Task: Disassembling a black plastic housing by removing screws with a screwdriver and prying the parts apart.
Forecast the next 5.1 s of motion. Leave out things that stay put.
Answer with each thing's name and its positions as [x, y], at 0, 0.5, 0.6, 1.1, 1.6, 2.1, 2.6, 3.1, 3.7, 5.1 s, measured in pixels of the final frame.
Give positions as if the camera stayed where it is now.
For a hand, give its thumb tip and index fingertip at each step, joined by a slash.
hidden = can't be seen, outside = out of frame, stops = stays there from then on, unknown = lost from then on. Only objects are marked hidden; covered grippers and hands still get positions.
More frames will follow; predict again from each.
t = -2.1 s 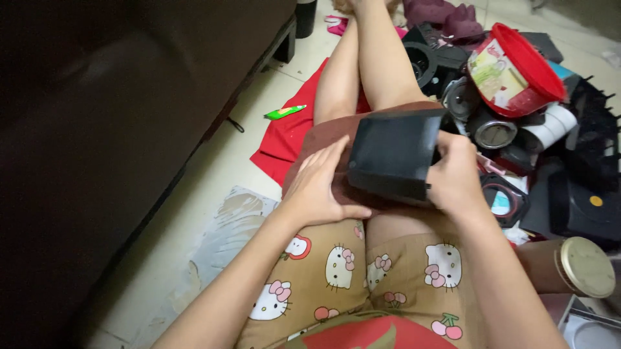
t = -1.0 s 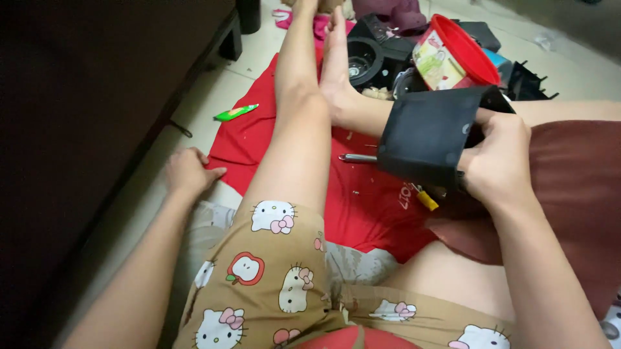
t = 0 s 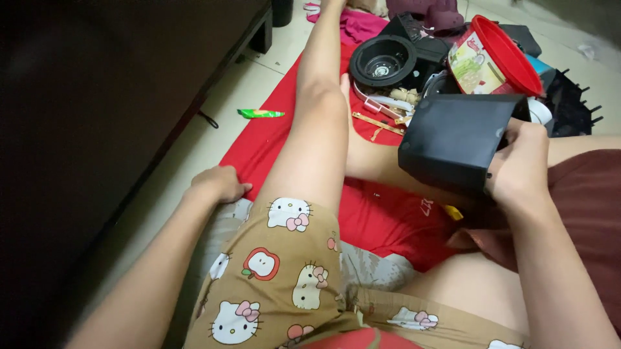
black plastic speaker housing: [458, 142] [441, 160] [437, 158] [456, 155] [472, 167] [474, 171] [440, 170] [403, 161] [355, 147] [361, 145]
left hand: [247, 186]/[229, 191] [250, 108]/[247, 127] [293, 112]/[269, 117] [398, 92]/[370, 72] [350, 175]/[308, 139] [351, 254]/[354, 260] [367, 171]/[346, 165] [370, 144]/[364, 155] [338, 141]/[327, 142] [344, 127]/[338, 128]
right hand: [480, 141]/[483, 139] [482, 160]/[482, 153] [468, 169]/[470, 154] [458, 154]/[469, 151] [482, 163]/[490, 164] [487, 163]/[492, 171] [443, 167]/[455, 167] [405, 163]/[411, 155] [345, 155]/[346, 157] [341, 153]/[349, 157]

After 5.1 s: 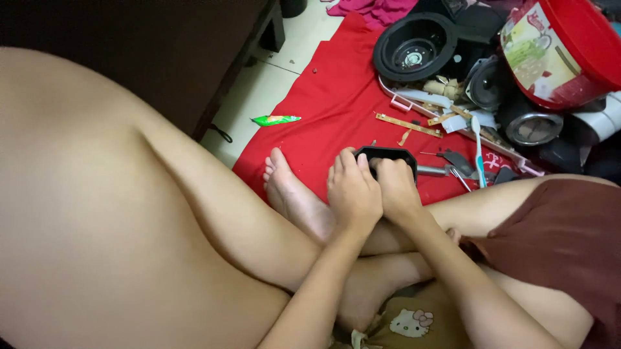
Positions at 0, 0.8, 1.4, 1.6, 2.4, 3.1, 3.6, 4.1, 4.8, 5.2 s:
black plastic speaker housing: [386, 169] [387, 171] [380, 172] [380, 179] [383, 180] [381, 183] [383, 179] [382, 179] [382, 178] [397, 193]
small black square plastic cover: hidden hidden hidden hidden [528, 202] [528, 202] [514, 184] [505, 182] [521, 154] [583, 184]
left hand: [362, 155]/[357, 152] [365, 159]/[357, 156] [359, 160]/[352, 156] [358, 162]/[348, 158] [356, 175]/[350, 161] [355, 181]/[350, 169] [357, 181]/[346, 160] [357, 178]/[344, 158] [359, 180]/[345, 161] [555, 303]/[524, 260]
right hand: [363, 176]/[373, 178] [365, 176]/[369, 178] [373, 186]/[375, 178] [438, 164]/[439, 158] [492, 239]/[510, 215] [487, 239]/[505, 217] [514, 193]/[520, 180] [500, 193]/[506, 176] [538, 161]/[556, 157] outside

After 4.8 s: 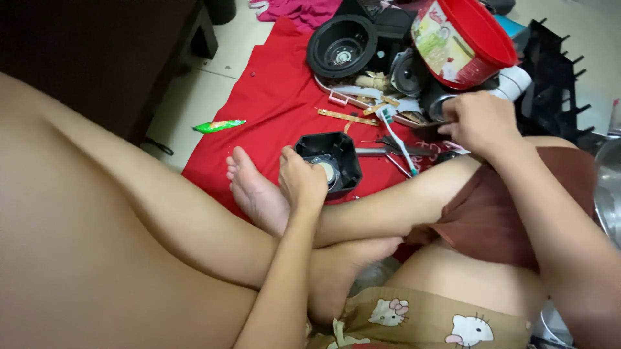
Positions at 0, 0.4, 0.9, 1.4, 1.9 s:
black plastic speaker housing: [329, 164] [342, 171] stops
brown towel: [509, 208] [509, 208] [584, 238] [535, 309] [442, 285]
small black square plastic cover: [435, 128] [476, 141] [578, 165] [542, 187] [425, 156]
left hand: [308, 167]/[293, 151] [464, 227]/[440, 201] [537, 261]/[547, 249] [487, 337]/[441, 295] [354, 146]/[344, 127]
right hand: [447, 132]/[459, 127] [502, 136]/[512, 137] outside [594, 175]/[602, 183] [461, 145]/[469, 154]

